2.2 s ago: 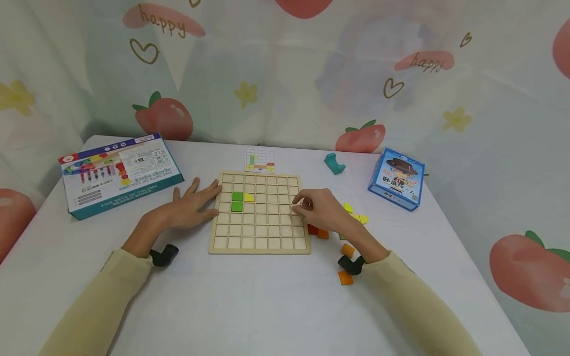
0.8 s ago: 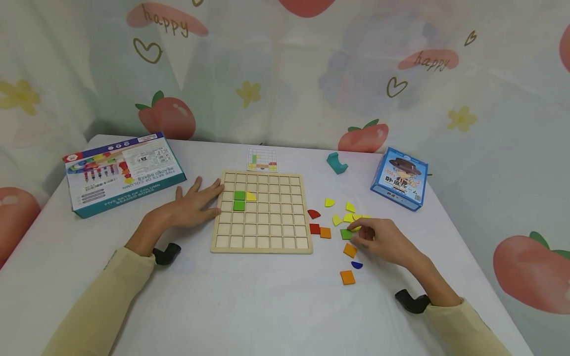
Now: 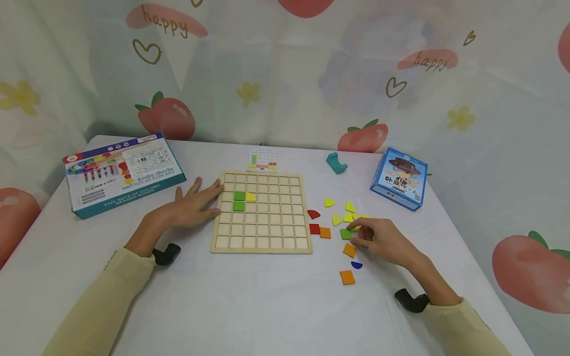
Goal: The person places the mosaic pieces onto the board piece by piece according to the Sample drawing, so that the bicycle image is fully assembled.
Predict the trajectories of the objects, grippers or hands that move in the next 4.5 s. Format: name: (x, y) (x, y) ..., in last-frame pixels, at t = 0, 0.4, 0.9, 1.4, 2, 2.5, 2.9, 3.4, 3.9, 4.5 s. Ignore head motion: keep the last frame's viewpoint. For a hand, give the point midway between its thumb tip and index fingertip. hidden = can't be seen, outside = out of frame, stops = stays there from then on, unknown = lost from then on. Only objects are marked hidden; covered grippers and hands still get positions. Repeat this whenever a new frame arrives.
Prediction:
green square tile: (347, 234) (348, 234) (348, 232) (333, 224) (298, 219) (274, 218) (256, 218) (244, 217) (239, 216) (238, 217)
right hand: (359, 237) (359, 237) (361, 235) (345, 227) (312, 221) (287, 221) (269, 220) (258, 218) (253, 219) (251, 219)

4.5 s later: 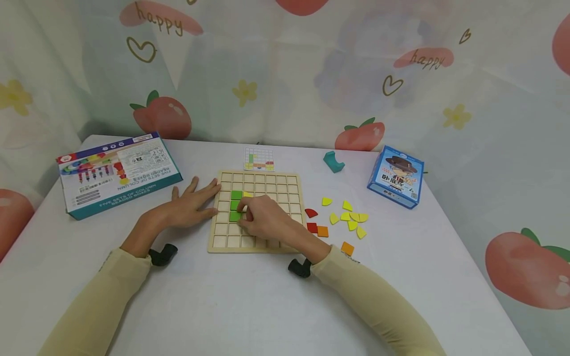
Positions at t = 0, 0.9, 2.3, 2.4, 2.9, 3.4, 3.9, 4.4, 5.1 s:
yellow quarter-circle tile: (326, 202) (326, 202) (326, 202) (326, 202) (326, 202) (327, 201) (326, 202) (324, 201) (301, 210)
right hand: (249, 218) (254, 218) (321, 203) (324, 202) (336, 201) (335, 202) (335, 203) (333, 202) (309, 212)

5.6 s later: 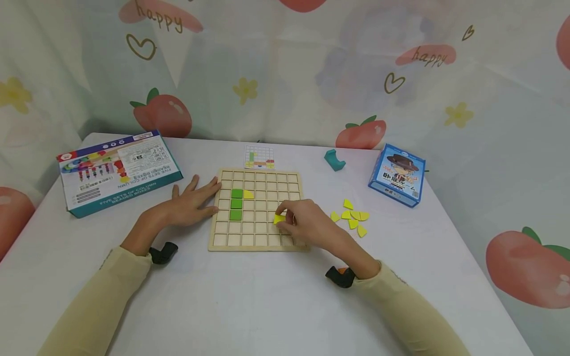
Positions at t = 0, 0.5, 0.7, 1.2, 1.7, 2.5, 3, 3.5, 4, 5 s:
yellow quarter-circle tile: (279, 220) (260, 228) (253, 231) (237, 237) stops
right hand: (288, 222) (269, 232) (261, 234) (246, 240) (241, 241) (242, 241) (257, 234) (295, 222) (331, 214) (346, 219)

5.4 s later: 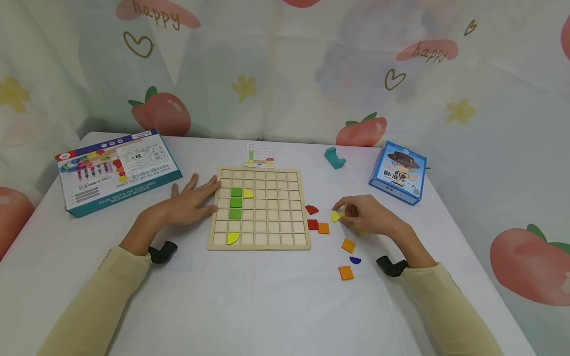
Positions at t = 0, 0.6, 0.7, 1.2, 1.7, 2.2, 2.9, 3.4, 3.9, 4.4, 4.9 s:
yellow quarter-circle tile: (336, 216) (335, 216) (335, 216) (333, 216) (322, 214) (296, 215) (265, 219) (246, 222) (232, 223) (224, 224) (221, 226)
right hand: (347, 217) (347, 218) (347, 219) (346, 218) (336, 216) (310, 217) (279, 221) (261, 224) (246, 225) (237, 226) (235, 229)

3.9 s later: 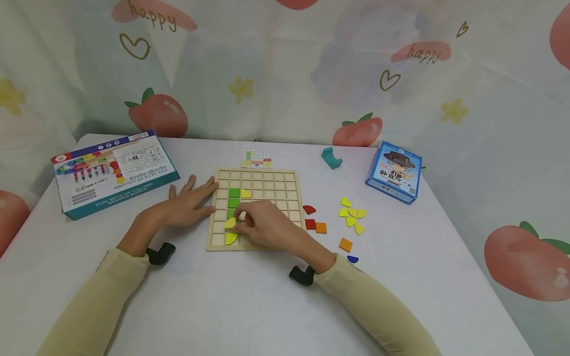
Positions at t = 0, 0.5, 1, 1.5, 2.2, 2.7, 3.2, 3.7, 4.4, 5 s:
right hand: (244, 226) (235, 226) (233, 229) (233, 229) (238, 226) (265, 213) (303, 203) (340, 195) (352, 200) (353, 203)

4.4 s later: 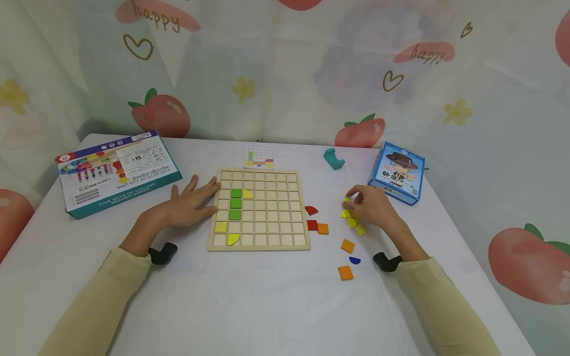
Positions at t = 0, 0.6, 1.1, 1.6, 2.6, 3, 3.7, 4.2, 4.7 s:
yellow quarter-circle tile: (346, 200) (347, 202) (346, 200) (342, 197) (304, 203) (284, 210) (258, 219) (244, 225) (236, 225)
right hand: (354, 201) (355, 204) (355, 203) (351, 200) (313, 207) (293, 216) (266, 224) (251, 228) (243, 229)

